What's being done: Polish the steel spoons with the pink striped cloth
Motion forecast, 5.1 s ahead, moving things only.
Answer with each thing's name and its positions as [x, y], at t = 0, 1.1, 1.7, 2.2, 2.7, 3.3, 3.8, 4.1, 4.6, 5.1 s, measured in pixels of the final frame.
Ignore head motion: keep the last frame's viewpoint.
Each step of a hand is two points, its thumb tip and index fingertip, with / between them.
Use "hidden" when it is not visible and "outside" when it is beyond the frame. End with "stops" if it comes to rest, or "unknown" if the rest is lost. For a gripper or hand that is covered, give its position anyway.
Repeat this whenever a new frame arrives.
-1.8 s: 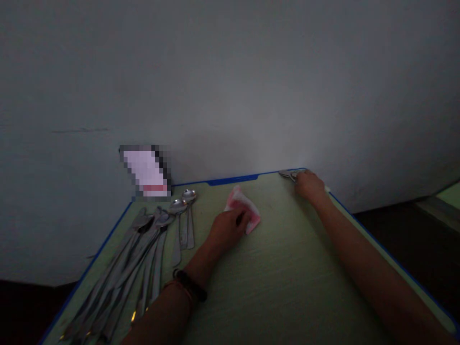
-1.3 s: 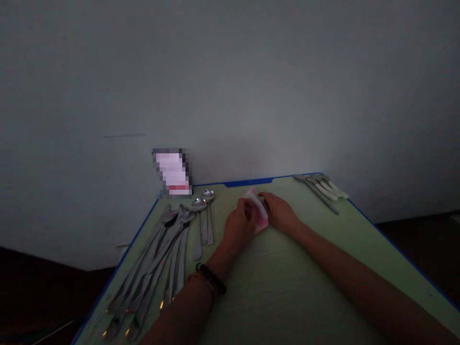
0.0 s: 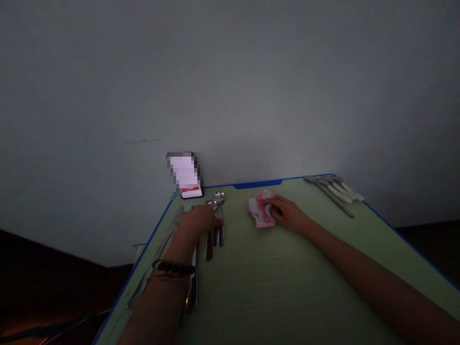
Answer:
pink and white striped cloth: [262, 209] [262, 209] [262, 209] [285, 193] [281, 195] [275, 195] [273, 192] [273, 194] [286, 186] [278, 193]
small round steel spoon: [221, 216] [234, 207] [225, 201] [259, 197] [263, 197] [263, 204] [269, 208] [270, 204] [268, 202] [273, 204]
small steel spoon: hidden [234, 221] [216, 217] stops
right hand: [272, 212]/[262, 203] [272, 212]/[262, 203] [272, 212]/[263, 204] [297, 187]/[291, 189] [292, 192]/[282, 184] [285, 199]/[278, 184] [280, 212]/[278, 179] [278, 201]/[273, 186] [304, 178]/[285, 180] [286, 190]/[278, 190]

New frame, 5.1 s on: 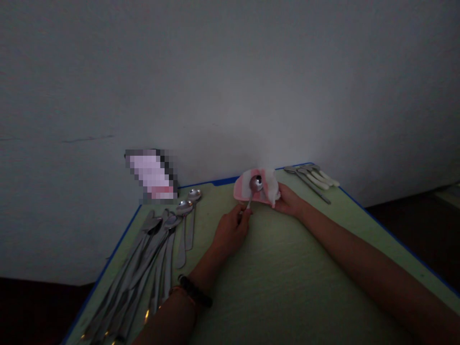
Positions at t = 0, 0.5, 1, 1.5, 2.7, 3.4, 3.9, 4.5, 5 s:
pink and white striped cloth: [257, 187] [258, 190] [258, 190] [264, 188] [257, 194] [259, 189] [266, 191] [257, 192] [256, 194]
right hand: [265, 183]/[256, 184] [264, 184]/[257, 186] [264, 182]/[257, 184] [268, 174]/[253, 179] [260, 190]/[258, 187] [269, 175]/[261, 181] [276, 173]/[259, 180] [264, 197]/[260, 186] [260, 190]/[258, 183]

